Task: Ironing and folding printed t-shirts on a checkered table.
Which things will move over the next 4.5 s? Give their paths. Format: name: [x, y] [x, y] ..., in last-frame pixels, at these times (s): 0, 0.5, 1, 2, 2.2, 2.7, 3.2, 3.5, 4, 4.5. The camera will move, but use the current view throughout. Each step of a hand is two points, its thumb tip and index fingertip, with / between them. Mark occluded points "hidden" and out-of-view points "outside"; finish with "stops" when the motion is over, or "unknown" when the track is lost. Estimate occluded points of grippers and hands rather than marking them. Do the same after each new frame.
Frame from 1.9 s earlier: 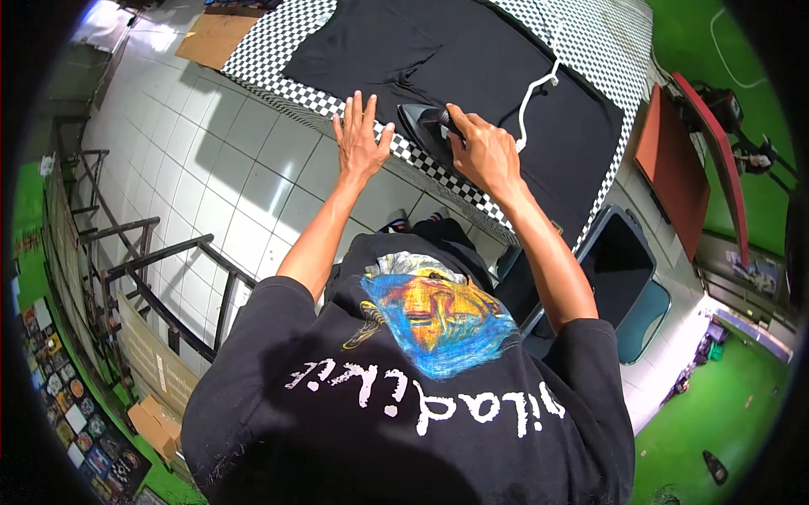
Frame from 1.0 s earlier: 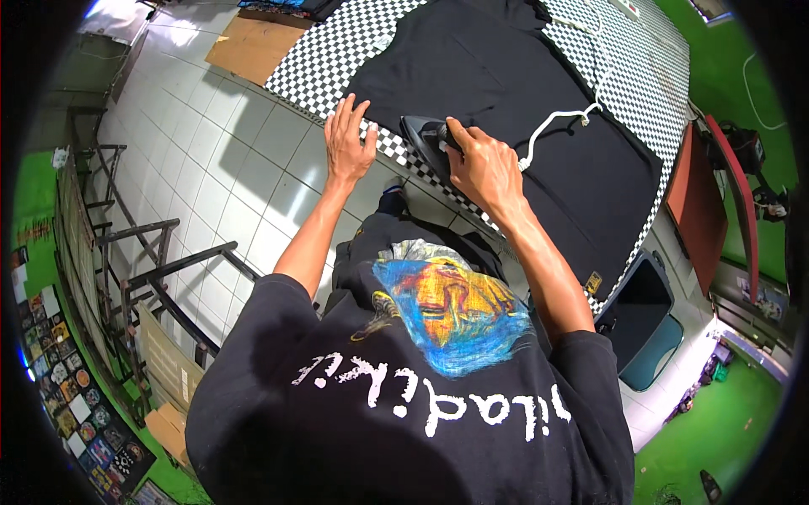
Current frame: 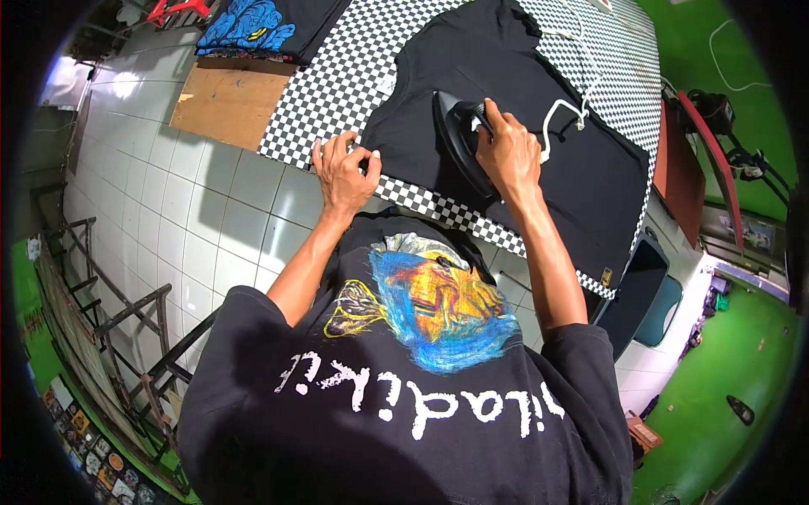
black clothes iron with white cord: [463, 136] [474, 120] [468, 123] [612, 110] [631, 98] [635, 80] [642, 94] [639, 80] stops
left hand: [375, 156]/[367, 159] [435, 147]/[424, 109] [438, 151]/[419, 108] [444, 143]/[429, 104] [530, 157]/[530, 124] [584, 144]/[582, 112] [590, 126]/[579, 92] [591, 111]/[576, 82] [555, 137]/[557, 122] [437, 157]/[433, 137]
right hand: [485, 131]/[488, 102] [500, 113]/[502, 87] [492, 120]/[486, 91] [618, 105]/[624, 98] [637, 97]/[643, 91] [629, 96]/[633, 92] [629, 110]/[646, 103] [633, 88]/[643, 91] [604, 141]/[623, 136] [502, 118]/[510, 102]

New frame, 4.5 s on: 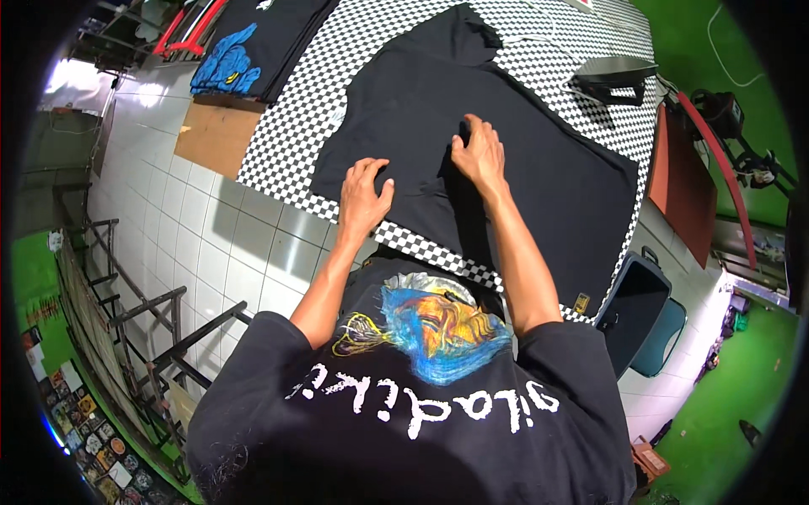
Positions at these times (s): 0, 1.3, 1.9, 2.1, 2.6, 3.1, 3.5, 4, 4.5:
black t-shirt with small yellow label: [478, 164] [482, 159] [483, 158] [483, 158] [483, 158] [492, 161] [494, 166] [498, 175] [489, 166]
left hand: [387, 182]/[384, 163] [381, 122]/[375, 119] [402, 139]/[401, 114] [407, 165]/[407, 129] [381, 182]/[381, 146] [330, 197]/[333, 181] [318, 191]/[322, 184] [323, 197]/[323, 178] [457, 134]/[459, 122]
right hand: [457, 138]/[468, 120] [456, 169]/[464, 163] [429, 187]/[431, 155] [433, 192]/[438, 162] [533, 270]/[556, 251] [580, 309]/[590, 296] [586, 310]/[591, 302] [593, 311]/[599, 301] [600, 200]/[600, 190]

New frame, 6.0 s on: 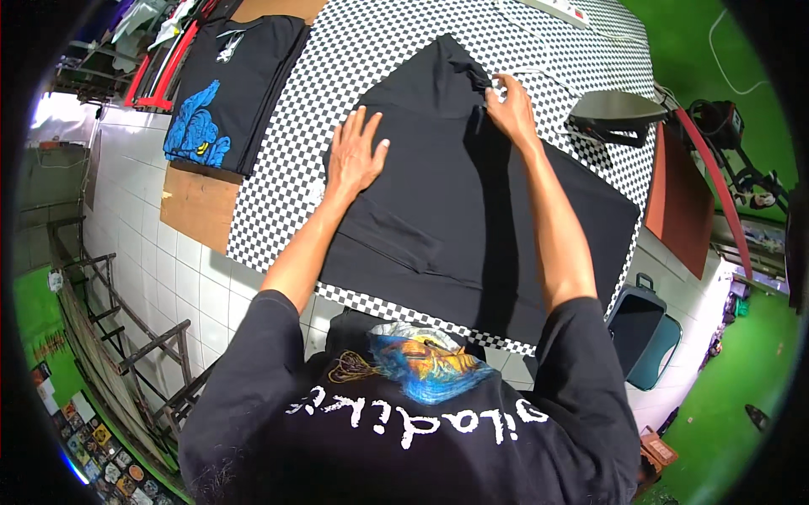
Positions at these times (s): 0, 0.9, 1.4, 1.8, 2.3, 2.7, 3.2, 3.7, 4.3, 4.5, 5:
black t-shirt with small yellow label: [470, 208] [475, 232] [493, 233] [493, 235] [487, 254] [485, 253] [487, 252] [476, 247] [459, 250] stops
left hand: [386, 142]/[376, 114] [373, 123]/[358, 110] [369, 113]/[353, 108] [353, 107]/[345, 108] [336, 166]/[318, 163] [460, 202]/[464, 188] [480, 192]/[475, 173] [350, 211]/[334, 200] [357, 180]/[354, 183] [371, 173]/[368, 173] [350, 189]/[347, 182]
right hand: [489, 89]/[498, 76] [550, 228]/[548, 213] [615, 222]/[618, 206] [627, 212]/[628, 199] [613, 278]/[619, 272] [607, 271]/[610, 262] [611, 259]/[619, 242] [527, 253]/[528, 240] [383, 243]/[390, 220] [373, 219]/[400, 188] [418, 247]/[419, 234]

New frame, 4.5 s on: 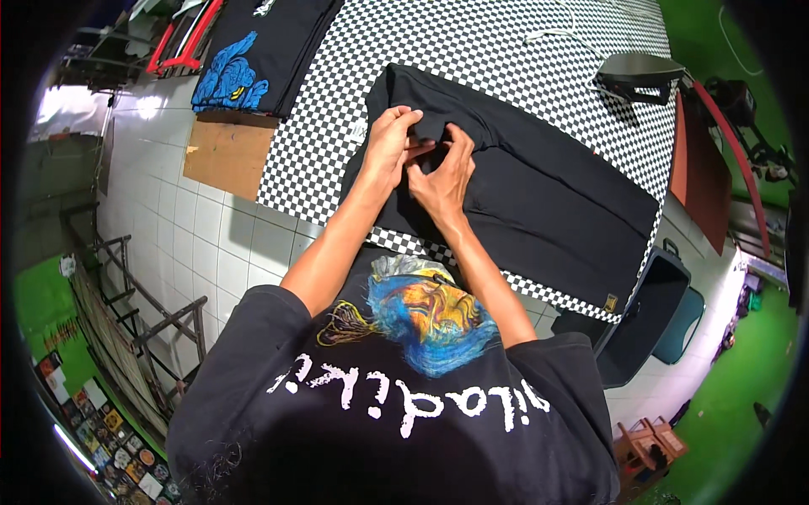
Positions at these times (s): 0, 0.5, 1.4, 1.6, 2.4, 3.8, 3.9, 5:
black t-shirt with small yellow label: [506, 189] [504, 182] [499, 185] [502, 182] [496, 182] [528, 204] [529, 206] [534, 205]
left hand: [418, 110]/[414, 111] [398, 122]/[393, 117] [389, 101]/[383, 111] [403, 71]/[391, 77] [416, 101]/[413, 71] [497, 140]/[495, 132] [513, 136]/[511, 126] [559, 174]/[564, 139]
right hand: [418, 157]/[446, 126] [465, 183]/[468, 166] [427, 184]/[427, 153] [398, 175]/[397, 142] [443, 212]/[438, 179] [639, 226]/[641, 218] [651, 214]/[654, 209] [626, 231]/[630, 206]

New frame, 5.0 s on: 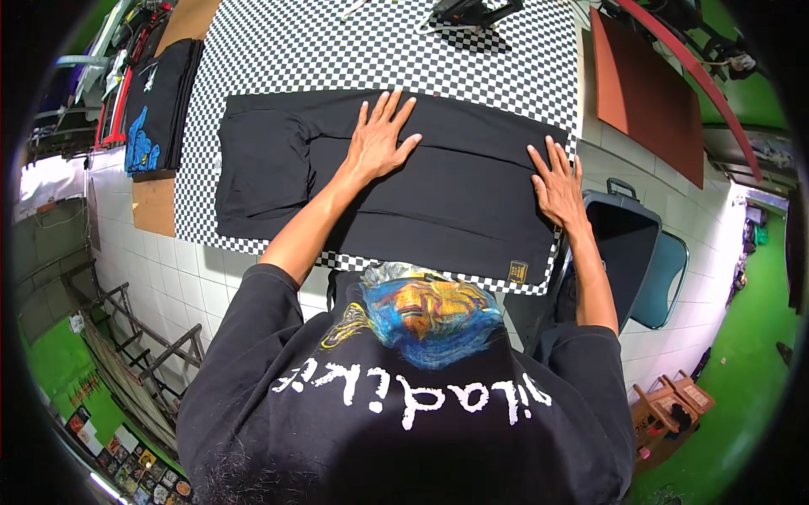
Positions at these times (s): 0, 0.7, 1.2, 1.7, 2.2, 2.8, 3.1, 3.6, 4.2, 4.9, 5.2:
black t-shirt with small yellow label: [394, 183] [394, 183] [394, 183] [353, 175] [334, 172] [324, 171] [324, 171] [324, 171] [360, 175] [388, 177] [388, 177]
left hand: [417, 137]/[413, 99] [448, 134]/[439, 98] [379, 173]/[371, 144] [262, 214]/[256, 193] [252, 205]/[252, 199] [257, 194]/[255, 190] [266, 136]/[260, 118] [279, 113]/[268, 89] [333, 134]/[334, 123] [373, 127]/[370, 110] [382, 133]/[373, 100]
right hand: [537, 179]/[533, 148] [504, 142]/[514, 115] [470, 164]/[474, 132] [326, 198]/[322, 180] [311, 192]/[309, 184] [298, 209]/[286, 183] [294, 202]/[284, 184] [341, 159]/[334, 133] [446, 150]/[440, 134] [509, 158]/[505, 137] [529, 166]/[528, 138]

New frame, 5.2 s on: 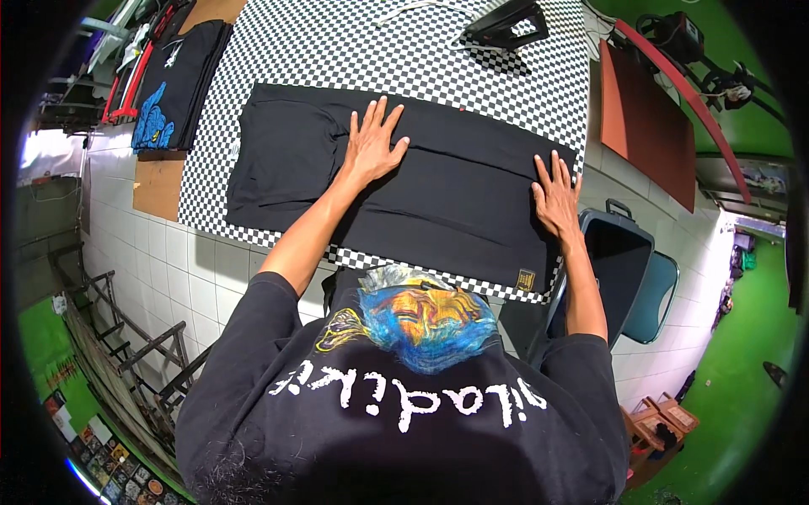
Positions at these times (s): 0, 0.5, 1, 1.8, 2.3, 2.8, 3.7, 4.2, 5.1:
black clothes iron with white cord: [506, 24] [506, 24] [506, 24] [519, 91] [520, 142] [516, 139] [443, 130] [418, 124] [376, 106]
left hand: [405, 139]/[400, 107] [449, 139]/[437, 103] [452, 133]/[430, 93] unknown
right hand: [539, 183]/[539, 158] [518, 155]/[523, 128] [523, 107]/[537, 83] [553, 93]/[549, 72] [544, 144]/[544, 122] [539, 139]/[541, 123] [457, 123]/[456, 99] [430, 115]/[431, 94] [393, 93]/[391, 75]

